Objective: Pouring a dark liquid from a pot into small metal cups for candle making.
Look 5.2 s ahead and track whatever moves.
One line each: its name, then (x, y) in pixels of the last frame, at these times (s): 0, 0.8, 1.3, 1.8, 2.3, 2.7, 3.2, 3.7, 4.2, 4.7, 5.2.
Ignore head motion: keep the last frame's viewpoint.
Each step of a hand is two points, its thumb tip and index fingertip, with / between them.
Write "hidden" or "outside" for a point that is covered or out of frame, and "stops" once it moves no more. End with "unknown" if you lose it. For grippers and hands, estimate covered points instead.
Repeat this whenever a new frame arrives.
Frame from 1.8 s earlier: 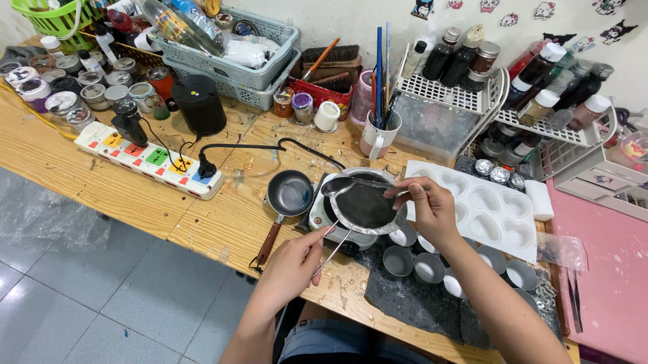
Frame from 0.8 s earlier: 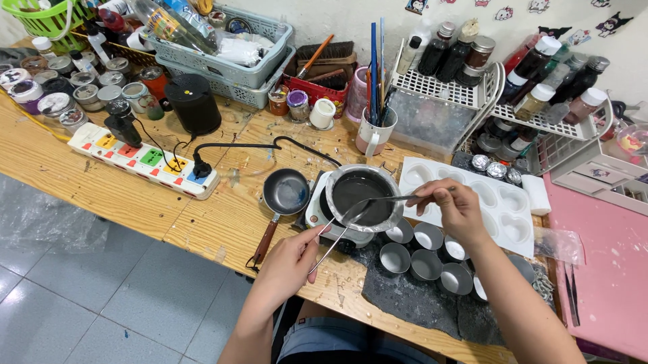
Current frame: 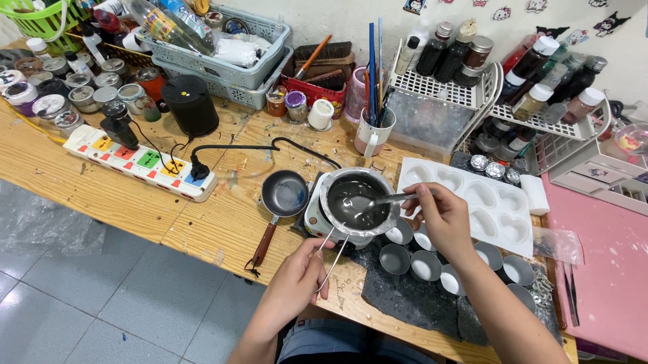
metal spoon: (387, 199) (387, 212) (360, 172) (349, 179) (338, 184) (382, 180) (382, 185) (401, 187) (404, 201) (412, 208) (400, 210)
left hand: (321, 254)/(334, 247) (324, 259)/(338, 249) (340, 271)/(355, 261) (341, 271)/(356, 260) (338, 273)/(354, 262) (331, 268)/(346, 263) (335, 268)/(341, 268) stops
right hand: (420, 191)/(407, 192) (411, 230)/(403, 220) (357, 149)/(369, 155) (333, 155)/(347, 157) (338, 174)/(339, 171) (401, 181)/(394, 176) (399, 192)/(394, 186) (422, 197)/(418, 190) (450, 213)/(442, 211) (460, 227)/(448, 224) (433, 223)/(424, 220)

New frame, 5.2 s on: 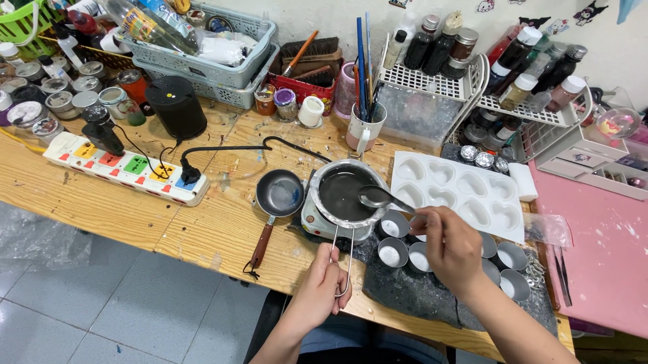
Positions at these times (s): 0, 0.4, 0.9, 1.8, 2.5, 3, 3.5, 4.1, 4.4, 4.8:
metal spoon: (397, 202) (405, 192) (385, 200) (385, 200) (386, 198) (377, 199) (370, 199) (404, 179) (417, 179) (423, 195)
right hand: (430, 214)/(421, 211) (439, 207)/(431, 201) (427, 206)/(428, 186) (401, 246)/(401, 238) (405, 205)/(408, 195) (396, 208)/(388, 197) (385, 197)/(373, 189) (446, 199)/(434, 193) (458, 194)/(448, 187) (465, 207)/(455, 203)

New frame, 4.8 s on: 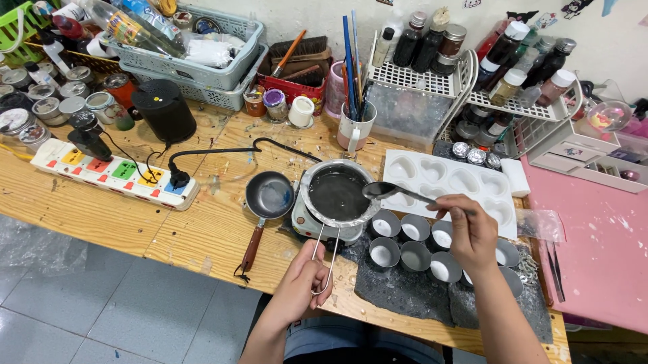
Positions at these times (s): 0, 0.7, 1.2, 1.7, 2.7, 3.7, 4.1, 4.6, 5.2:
metal spoon: (411, 194) (410, 203) (404, 205) (396, 194) (401, 203) (370, 187) (370, 187) (370, 187) (362, 191)
right hand: (453, 205)/(443, 201) (451, 225)/(443, 218) (439, 224)/(430, 216) (439, 198)/(426, 195) (448, 194)/(432, 198) (401, 192)/(415, 190) (378, 212)/(375, 205) (379, 208)/(382, 203) (363, 192)/(356, 183)

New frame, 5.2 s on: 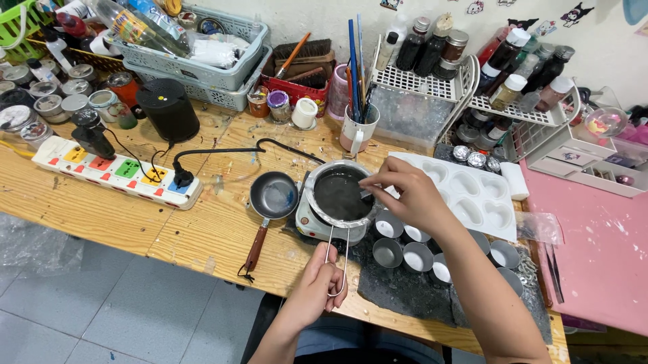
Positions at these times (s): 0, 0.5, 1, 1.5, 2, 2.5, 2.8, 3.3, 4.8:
metal spoon: (369, 192) (374, 188) (369, 192) (388, 186) (393, 194) (381, 213) (379, 219) (418, 206) (397, 215)
left hand: (332, 263)/(337, 263) (330, 264)/(335, 262) (331, 265)/(336, 263) (334, 265)/(338, 261) (342, 257)/(358, 267) (345, 258)/(358, 270) stops
right hand: (370, 193)/(363, 184) (396, 178)/(385, 170) (383, 188)/(376, 181) (421, 197)/(416, 191) (429, 206)/(413, 199) (411, 229)/(399, 222) (405, 237)/(395, 230) (448, 223)/(437, 216) (421, 239)/(412, 234)

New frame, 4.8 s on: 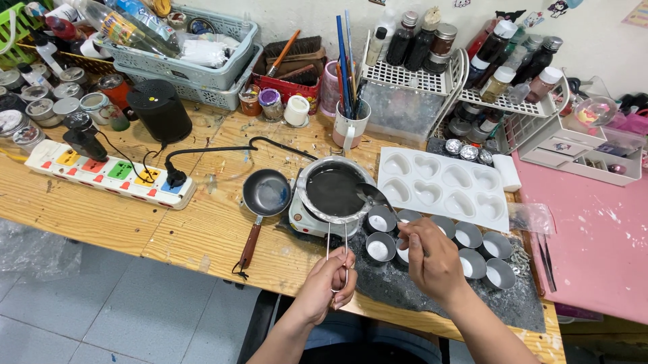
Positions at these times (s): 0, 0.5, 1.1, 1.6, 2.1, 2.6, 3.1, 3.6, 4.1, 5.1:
metal spoon: (389, 208) (379, 211) (410, 203) (400, 209) (391, 210) (393, 196) (409, 204) (411, 207) (405, 206) (379, 209)
right hand: (412, 232)/(404, 227) (403, 223)/(392, 219) (441, 221)/(428, 216) (420, 235)/(411, 230) (409, 233)/(401, 230) (419, 215)/(407, 210) (425, 225)/(415, 208) (427, 230)/(416, 217) (426, 225)/(413, 212) (396, 227)/(384, 218)

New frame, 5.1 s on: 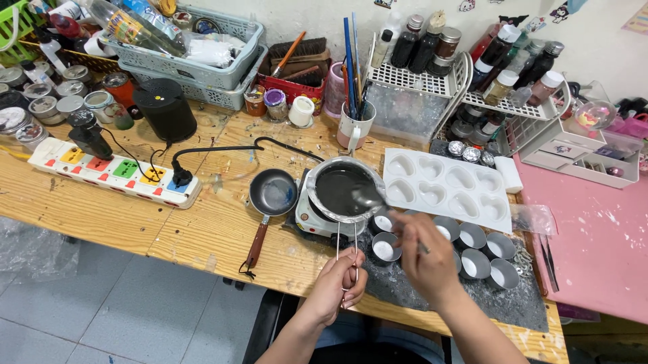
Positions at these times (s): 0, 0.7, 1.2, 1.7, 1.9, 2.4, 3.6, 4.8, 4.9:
metal spoon: (387, 208) (386, 202) (385, 208) (402, 201) (389, 199) (378, 198) stops
left hand: (353, 254)/(357, 265) (355, 255)/(362, 265) (353, 252)/(360, 265) (352, 253)/(358, 265) (352, 252)/(358, 264) (334, 244)/(341, 259) stops
right hand: (405, 225)/(392, 216) (398, 214)/(390, 205) (394, 223)/(388, 216) (431, 177)/(420, 195) (410, 168)/(403, 188) (404, 190)/(417, 169) (363, 249)/(366, 242) (392, 183)/(394, 179) (402, 185)/(403, 175)

